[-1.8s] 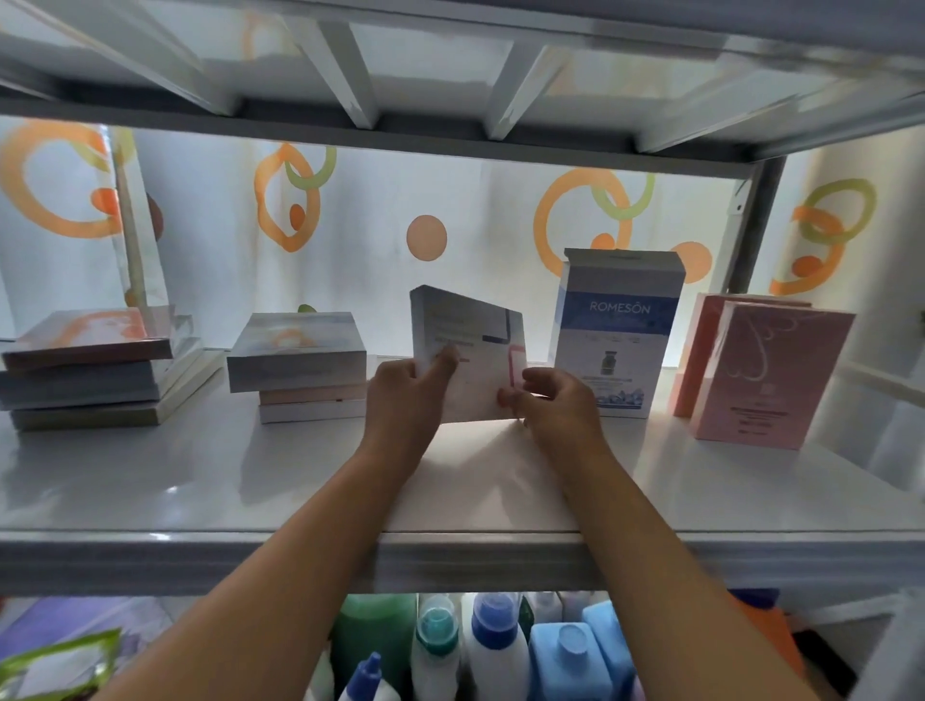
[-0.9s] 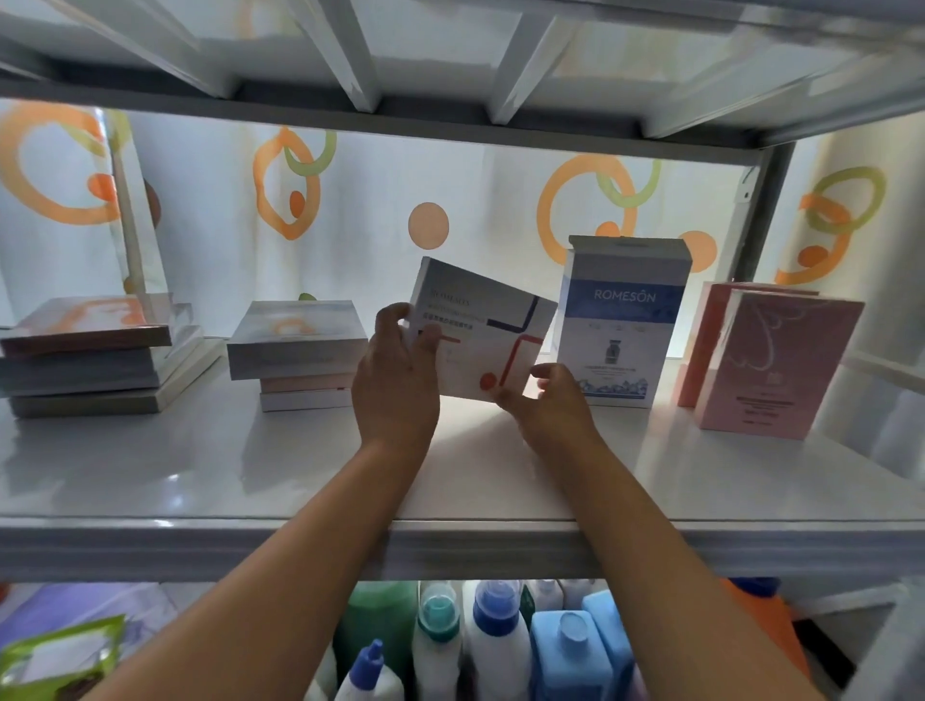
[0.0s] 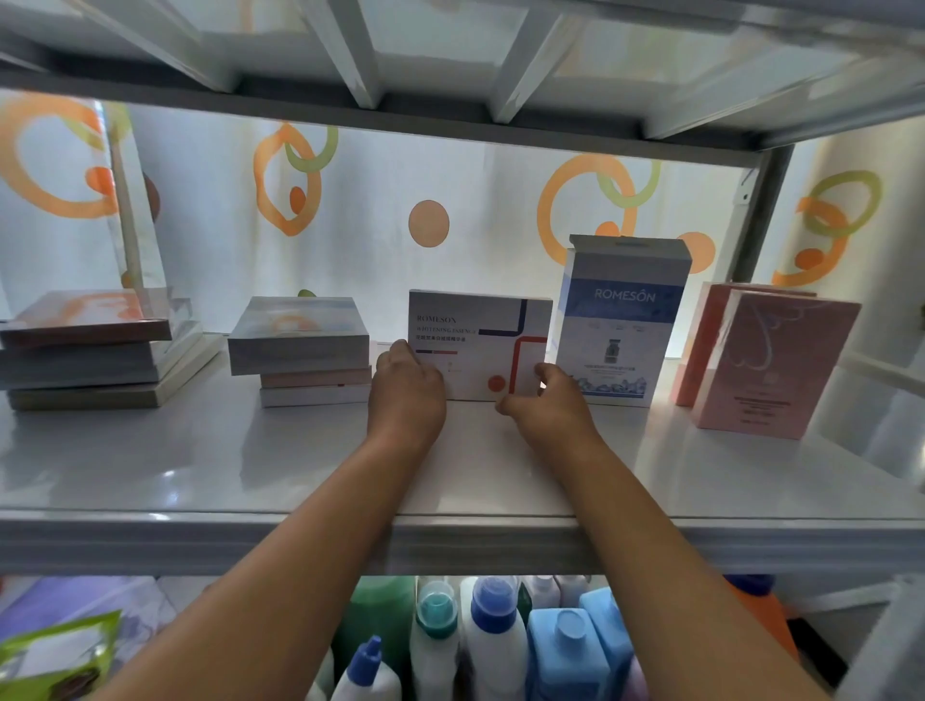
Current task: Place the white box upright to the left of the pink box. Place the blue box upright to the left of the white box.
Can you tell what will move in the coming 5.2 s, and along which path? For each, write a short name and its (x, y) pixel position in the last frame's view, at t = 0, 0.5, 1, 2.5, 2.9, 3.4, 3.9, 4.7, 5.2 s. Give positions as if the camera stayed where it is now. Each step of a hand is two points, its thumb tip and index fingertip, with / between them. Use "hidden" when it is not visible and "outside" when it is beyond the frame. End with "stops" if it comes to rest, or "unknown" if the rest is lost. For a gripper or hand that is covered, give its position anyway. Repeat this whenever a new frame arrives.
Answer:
white box with red and navy lines: (478, 345) (478, 346) (458, 342) stops
blue and white Romeson box: (299, 334) (299, 334) (318, 326) (303, 273) (311, 268) (303, 257) (286, 291) (539, 318) (630, 317)
left hand: (420, 366)/(422, 361) (415, 366)/(410, 352) (310, 314)/(302, 292) (243, 308)/(240, 298) (238, 310)/(230, 287) (224, 304)/(229, 282) (226, 353)/(225, 316) (564, 443)/(602, 400) (607, 512)/(636, 470)
right hand: (498, 397)/(534, 360) (501, 390)/(537, 361) (461, 398)/(461, 363) (309, 358)/(356, 300) (298, 360)/(357, 296) (290, 343)/(354, 291) (299, 304)/(352, 294) unknown

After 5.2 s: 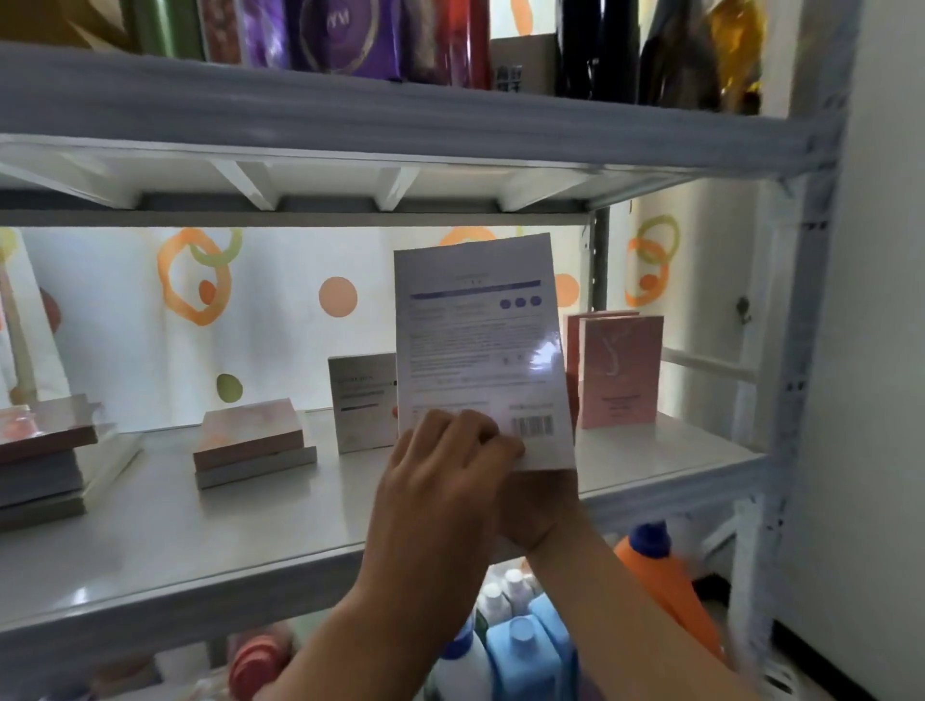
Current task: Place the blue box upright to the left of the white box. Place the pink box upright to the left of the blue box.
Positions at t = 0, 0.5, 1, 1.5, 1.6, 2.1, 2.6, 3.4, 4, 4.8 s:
blue and white Romeson box: (483, 354) (524, 369) (532, 375) (527, 372) (523, 372) (515, 368) (444, 385) stops
pink box: (249, 431) (249, 431) (249, 431) (249, 431) (249, 431) (249, 431) (249, 431) (245, 431) (233, 398) (239, 379)
left hand: (496, 494)/(507, 458) (538, 470)/(491, 402) (517, 434)/(490, 402) (491, 421)/(488, 394) (488, 420)/(483, 387) (470, 421)/(465, 401) (318, 427)/(333, 415) (186, 438)/(197, 467) (184, 454)/(180, 444) (197, 437)/(180, 424)

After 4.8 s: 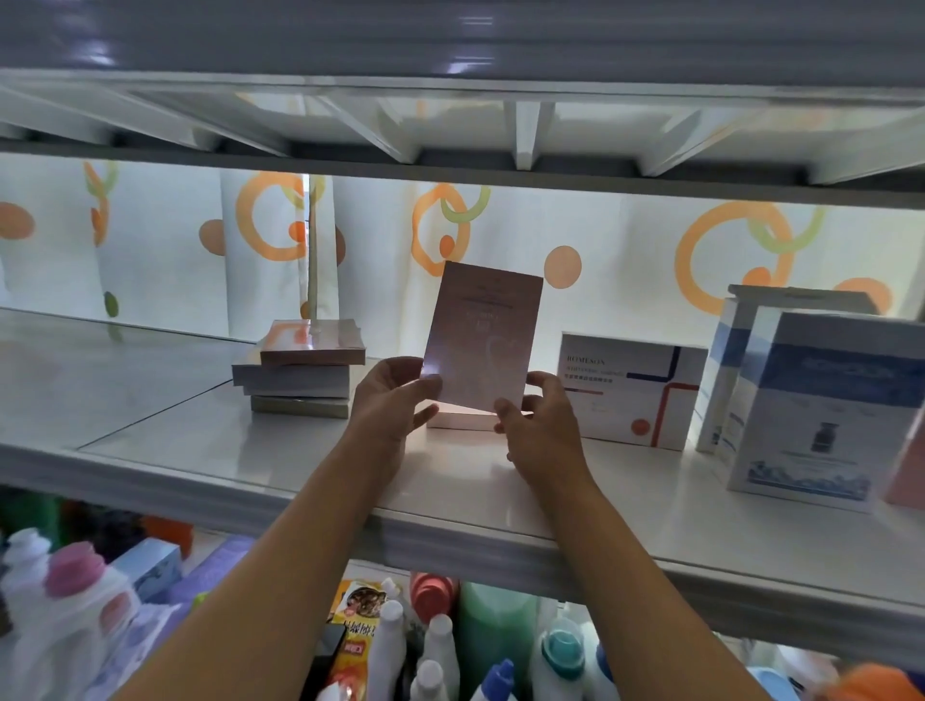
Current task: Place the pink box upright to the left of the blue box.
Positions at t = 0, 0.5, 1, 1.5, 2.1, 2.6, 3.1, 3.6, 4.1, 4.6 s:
pink box: (483, 337) (441, 347) (400, 374) (424, 369) (436, 366) (379, 379) (420, 380) stops
left hand: (442, 383)/(430, 367) (378, 320)/(360, 309) (429, 287)/(442, 280) (419, 343)/(373, 293) (391, 405)/(392, 386) (435, 379)/(422, 374) (368, 356)/(409, 367) (365, 358)/(408, 377) (365, 354)/(406, 372) (395, 383)/(425, 378)
right hand: (494, 396)/(516, 373) (462, 394)/(527, 363) (435, 418)/(454, 383) (457, 419)/(448, 417) (471, 416)/(464, 414) (395, 452)/(401, 394) (432, 424)/(454, 386) (437, 433)/(446, 405) (437, 431)/(453, 396) (405, 446)/(429, 382)

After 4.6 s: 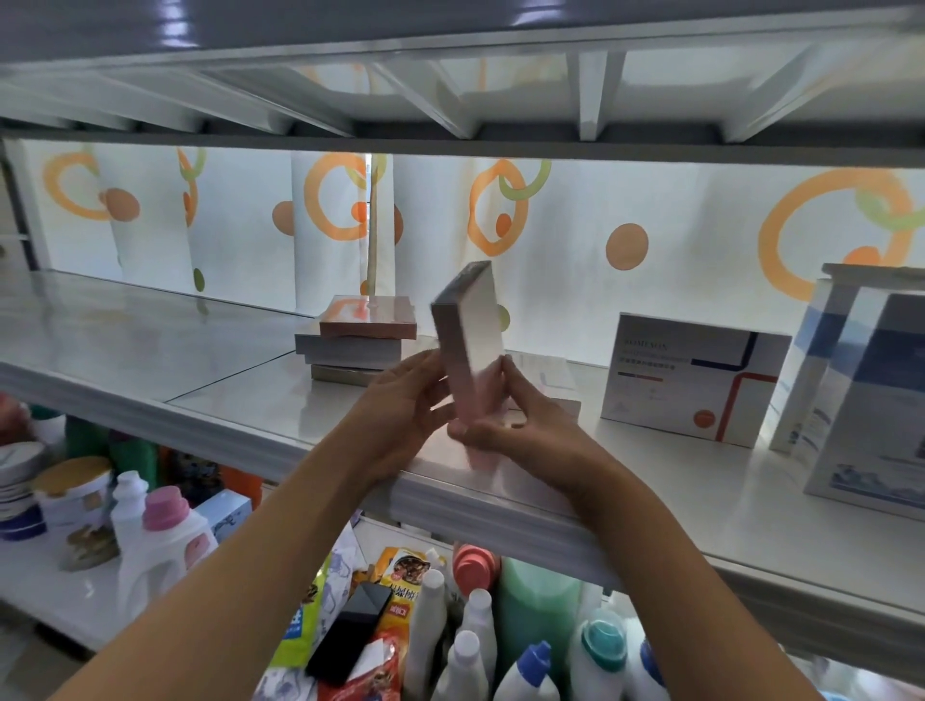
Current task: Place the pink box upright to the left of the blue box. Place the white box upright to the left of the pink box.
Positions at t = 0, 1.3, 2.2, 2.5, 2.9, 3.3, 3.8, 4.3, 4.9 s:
pink box: (471, 354) (657, 402) outside outside outside outside outside stops
white box with red and navy lines: (546, 379) (546, 379) (546, 379) (546, 379) (546, 379) (546, 379) (546, 379) (546, 379) (504, 380)
left hand: (442, 357)/(472, 353) (607, 419)/(611, 418) outside outside outside outside outside (633, 432)/(626, 445) (468, 388)/(464, 389)
right hand: (448, 418)/(476, 357) (692, 425)/(719, 425) outside outside outside outside outside (725, 479)/(712, 485) (531, 406)/(536, 387)

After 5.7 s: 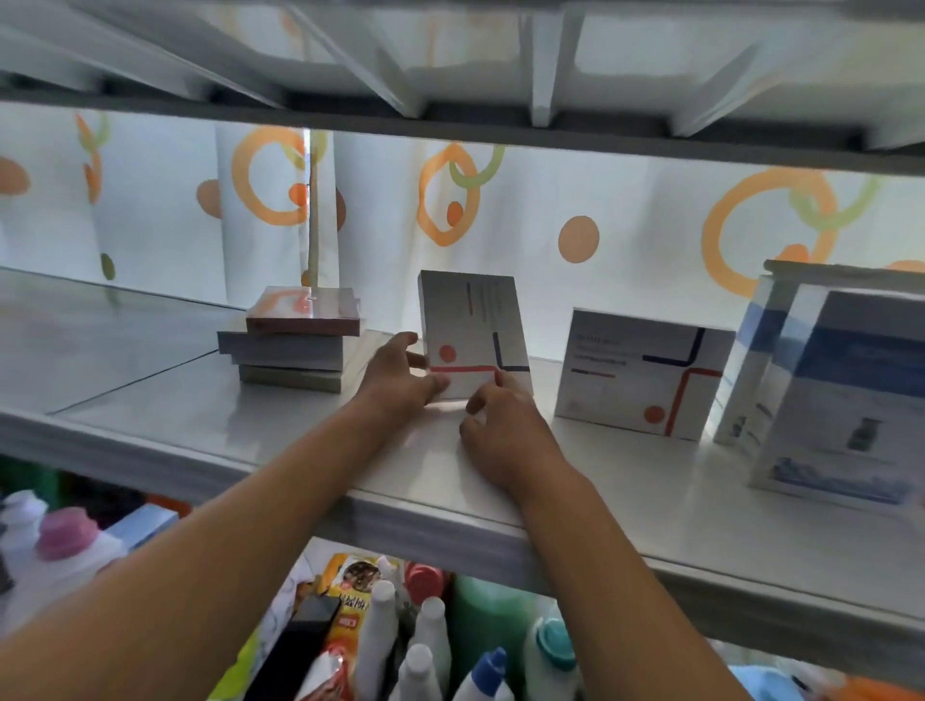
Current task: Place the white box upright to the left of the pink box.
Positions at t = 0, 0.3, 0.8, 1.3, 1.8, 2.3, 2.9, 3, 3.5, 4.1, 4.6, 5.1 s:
white box with red and navy lines: (474, 335) (463, 307) (466, 288) (502, 332) (511, 340) (451, 336) (435, 359) (467, 361) (630, 397) (678, 395) stops
left hand: (450, 378)/(423, 338) (449, 362)/(437, 349) (469, 359)/(443, 336) (434, 352)/(417, 330) (428, 343)/(425, 327) (486, 351)/(455, 322) (372, 366)/(363, 341) (402, 369)/(391, 341) (548, 374)/(545, 363) (591, 435)/(600, 370) (584, 438)/(598, 369) (573, 440)/(563, 404)
right hand: (467, 418)/(465, 414) (495, 388)/(504, 356) (504, 353)/(526, 341) (508, 335)/(514, 323) (520, 386)/(531, 353) (517, 320)/(473, 327) (490, 369)/(492, 362) (522, 373)/(525, 358) (698, 415)/(676, 412) (680, 428)/(732, 407) (676, 461)/(733, 415) (676, 465)/(694, 446)

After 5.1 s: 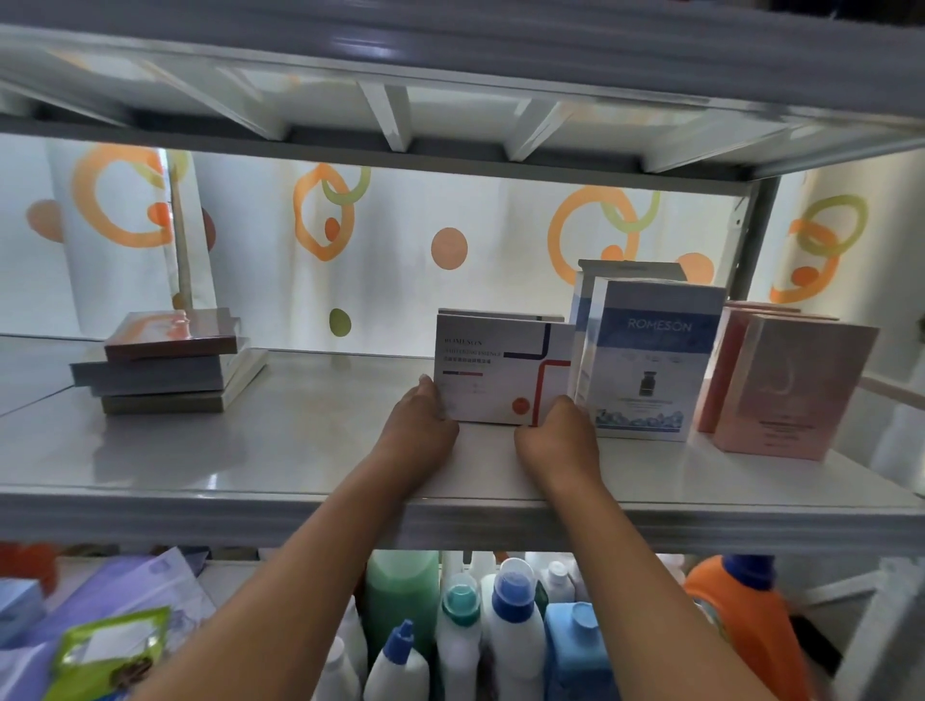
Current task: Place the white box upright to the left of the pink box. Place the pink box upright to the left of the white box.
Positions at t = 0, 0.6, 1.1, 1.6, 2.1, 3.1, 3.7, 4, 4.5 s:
white box with red and navy lines: (503, 371) (465, 362) stops
pink box: (172, 332) (172, 332) (182, 330) (169, 338) (290, 340) (477, 400) (510, 312) (545, 350) (603, 372)
left hand: (445, 421)/(437, 392) (342, 408)/(342, 347) (139, 367)/(153, 291) (134, 374)/(166, 326) (240, 387)/(253, 366) (437, 407)/(424, 349) (508, 378)/(473, 369) (549, 458)/(582, 380) (585, 462)/(548, 369)
right hand: (526, 428)/(541, 411) (449, 409)/(445, 412) (259, 382)/(252, 384) (237, 375)/(238, 392) (311, 369)/(305, 364) (477, 309)/(482, 341) (523, 289)/(516, 287) (608, 313)/(567, 313) (679, 360)/(643, 348)

